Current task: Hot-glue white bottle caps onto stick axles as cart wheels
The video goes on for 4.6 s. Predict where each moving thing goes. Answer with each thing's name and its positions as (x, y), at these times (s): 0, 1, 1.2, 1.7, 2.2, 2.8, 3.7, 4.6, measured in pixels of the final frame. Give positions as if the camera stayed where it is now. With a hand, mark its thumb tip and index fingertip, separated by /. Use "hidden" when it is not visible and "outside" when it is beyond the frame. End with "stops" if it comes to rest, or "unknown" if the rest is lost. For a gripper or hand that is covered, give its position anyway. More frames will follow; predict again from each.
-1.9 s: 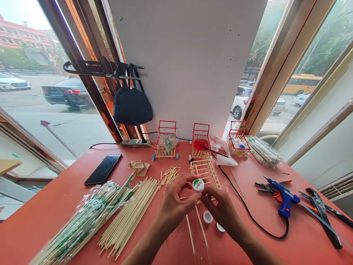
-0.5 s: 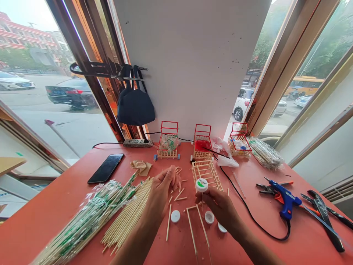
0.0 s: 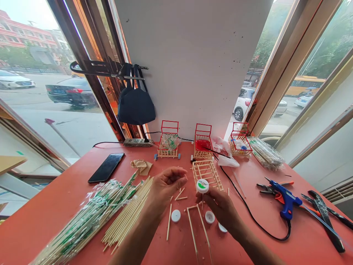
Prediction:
left hand: (189, 178)/(185, 173) (180, 168)/(176, 182) (193, 183)/(191, 173) (185, 178)/(185, 177) (193, 185)/(191, 173) (171, 168)/(173, 161) (202, 212)/(202, 178) (202, 202)/(199, 175)

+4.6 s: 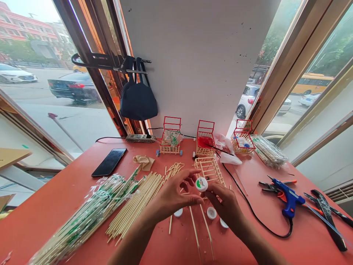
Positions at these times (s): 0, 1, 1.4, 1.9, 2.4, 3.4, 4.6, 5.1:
white bottle cap with green logo on a wooden stick axle: (201, 185) (200, 186) (200, 186) (201, 186) (200, 186) (204, 181) stops
left hand: (206, 199)/(202, 172) (203, 191)/(203, 182) (200, 190)/(201, 185) (204, 192)/(203, 178) (201, 190)/(202, 185) (198, 181)/(193, 161) (211, 185)/(206, 168) (208, 183)/(206, 171)
right hand: (206, 191)/(202, 195) (206, 191)/(202, 196) (205, 191)/(200, 193) (205, 191)/(202, 194) (205, 192)/(201, 194) (207, 191)/(200, 199) (210, 186)/(207, 190) (209, 187)/(207, 191)

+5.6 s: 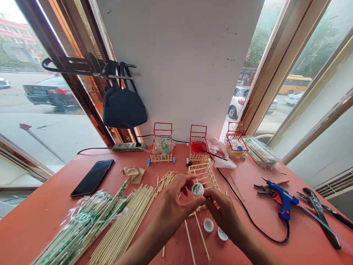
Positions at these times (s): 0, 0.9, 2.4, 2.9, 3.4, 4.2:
left hand: (202, 194)/(199, 179) (186, 203)/(184, 196) (186, 207)/(191, 209) (185, 207)/(188, 208) (186, 207)/(191, 210) (193, 204)/(184, 183)
right hand: (204, 197)/(201, 201) (201, 201)/(199, 205) stops

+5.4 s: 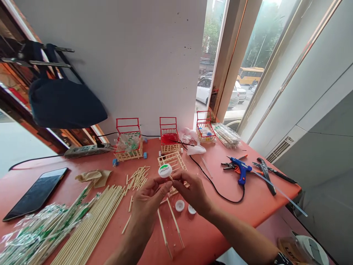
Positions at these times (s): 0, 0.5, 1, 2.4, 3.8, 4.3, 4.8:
white bottle cap with green logo on a wooden stick axle: (165, 172) (164, 173) (163, 174) (165, 174) (189, 149) (197, 144) (186, 152)
left hand: (171, 182)/(168, 177) (170, 181)/(166, 178) (169, 184)/(165, 183) (136, 172)/(136, 178) (70, 181)/(81, 177) unknown
right hand: (170, 181)/(169, 182) (168, 182)/(166, 184) (167, 183)/(167, 187) (167, 182)/(168, 186) (188, 161)/(187, 165) (195, 157)/(193, 158) (186, 164)/(185, 167)

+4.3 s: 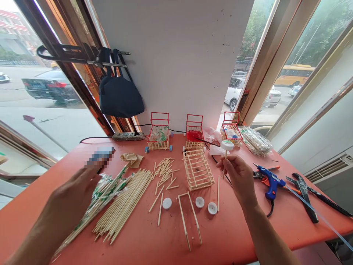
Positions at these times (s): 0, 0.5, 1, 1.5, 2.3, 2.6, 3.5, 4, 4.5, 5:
white bottle cap with green logo on a wooden stick axle: (227, 146) (214, 153) (195, 167) (190, 171) stops
right hand: (223, 159)/(221, 160) (213, 165)/(211, 167) (196, 177)/(196, 182) (192, 180)/(192, 185) (191, 182)/(190, 186) (191, 182)/(190, 186) (192, 182)/(190, 186) (191, 181)/(191, 185) (191, 182)/(190, 186) (189, 184)/(188, 187)

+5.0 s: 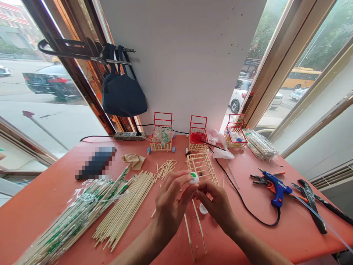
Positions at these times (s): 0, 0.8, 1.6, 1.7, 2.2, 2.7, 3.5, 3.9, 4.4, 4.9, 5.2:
white bottle cap with green logo on a wooden stick axle: (194, 178) (192, 179) (193, 178) (191, 178) (193, 177) (197, 180) (201, 196) (198, 198) (196, 198) stops
left hand: (192, 184)/(194, 179) (193, 184)/(190, 176) (191, 183)/(192, 177) (191, 183)/(191, 175) (190, 182)/(193, 180) (196, 186)/(190, 172) (202, 198)/(199, 181) (201, 200)/(197, 184) (199, 201)/(193, 188) stops
right hand: (195, 191)/(193, 194) (194, 191)/(193, 195) (194, 192)/(192, 195) (194, 192)/(192, 194) (193, 193)/(192, 195) (194, 194)/(193, 194) (210, 206)/(201, 188) (205, 201)/(198, 196) (203, 201)/(196, 198) (202, 204)/(194, 194) (201, 205)/(193, 197)

